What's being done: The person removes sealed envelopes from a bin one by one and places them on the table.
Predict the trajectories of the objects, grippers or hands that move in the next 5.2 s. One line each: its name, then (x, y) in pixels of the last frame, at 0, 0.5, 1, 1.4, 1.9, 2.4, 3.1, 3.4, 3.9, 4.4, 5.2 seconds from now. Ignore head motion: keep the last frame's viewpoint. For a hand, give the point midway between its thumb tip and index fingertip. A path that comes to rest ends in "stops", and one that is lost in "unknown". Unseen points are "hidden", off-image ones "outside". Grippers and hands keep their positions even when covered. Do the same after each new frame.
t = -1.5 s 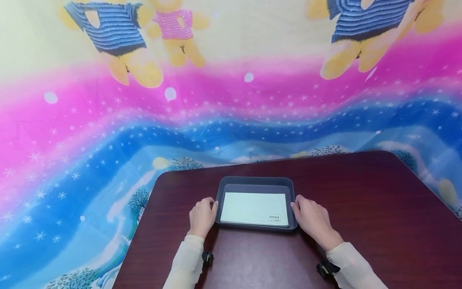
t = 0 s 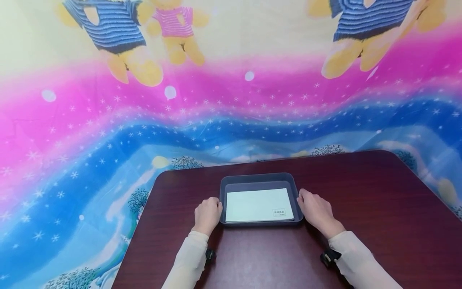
right hand: (303, 202) (305, 200) (306, 199) (306, 199) (305, 199) (301, 192) (287, 192) (285, 191) (281, 191) (278, 193) (276, 192)

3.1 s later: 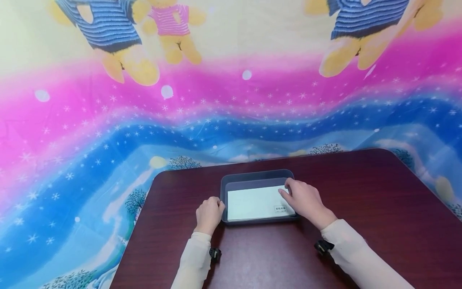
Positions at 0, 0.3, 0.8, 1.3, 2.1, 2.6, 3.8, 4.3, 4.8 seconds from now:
right hand: (286, 191) (283, 191) (280, 191) (277, 193) (275, 191) stops

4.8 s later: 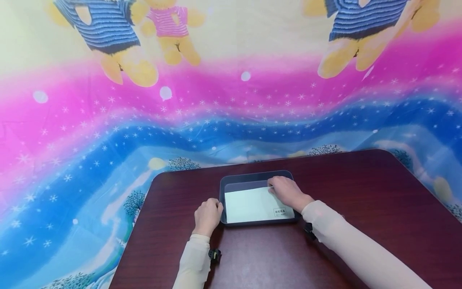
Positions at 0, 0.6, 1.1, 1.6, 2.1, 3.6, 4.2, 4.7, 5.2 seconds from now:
pale green envelope: (258, 204) (257, 202) (257, 202) (258, 201) (261, 197) (278, 181) (286, 172) (293, 169) (305, 169)
right hand: (272, 192) (271, 189) (270, 189) (272, 187) (276, 182) (296, 171) (307, 165) (315, 163) (327, 164)

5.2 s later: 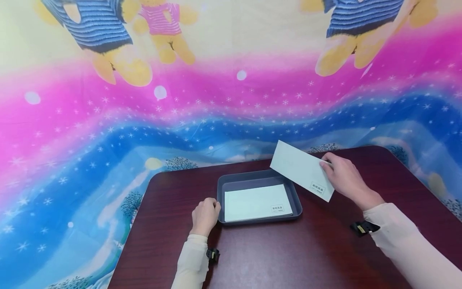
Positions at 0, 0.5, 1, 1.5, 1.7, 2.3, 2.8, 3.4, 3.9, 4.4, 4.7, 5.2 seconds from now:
pale green envelope: (302, 169) (314, 171) (326, 175) (337, 178) (342, 178) (353, 182) (359, 184) (361, 185) (362, 188) (364, 191) stops
right hand: (325, 164) (338, 167) (352, 173) (363, 175) (368, 176) (381, 181) (391, 184) (397, 189) (395, 194) (397, 201) (397, 203) (397, 206)

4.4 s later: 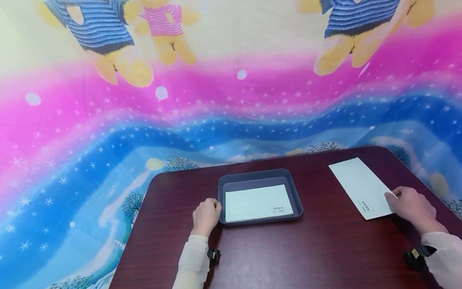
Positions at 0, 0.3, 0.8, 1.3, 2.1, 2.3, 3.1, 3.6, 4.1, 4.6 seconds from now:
right hand: (395, 197) (396, 200) (396, 203) (393, 204) (393, 204) (392, 202) (382, 194) (368, 191) (357, 193) (343, 197)

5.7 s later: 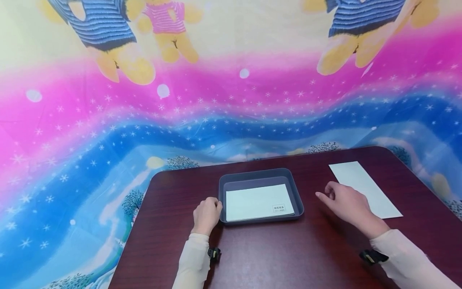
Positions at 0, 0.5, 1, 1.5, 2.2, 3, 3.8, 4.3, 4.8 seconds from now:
right hand: (325, 197) (315, 195) (307, 195) (301, 195) (290, 196) (280, 194) (272, 193) stops

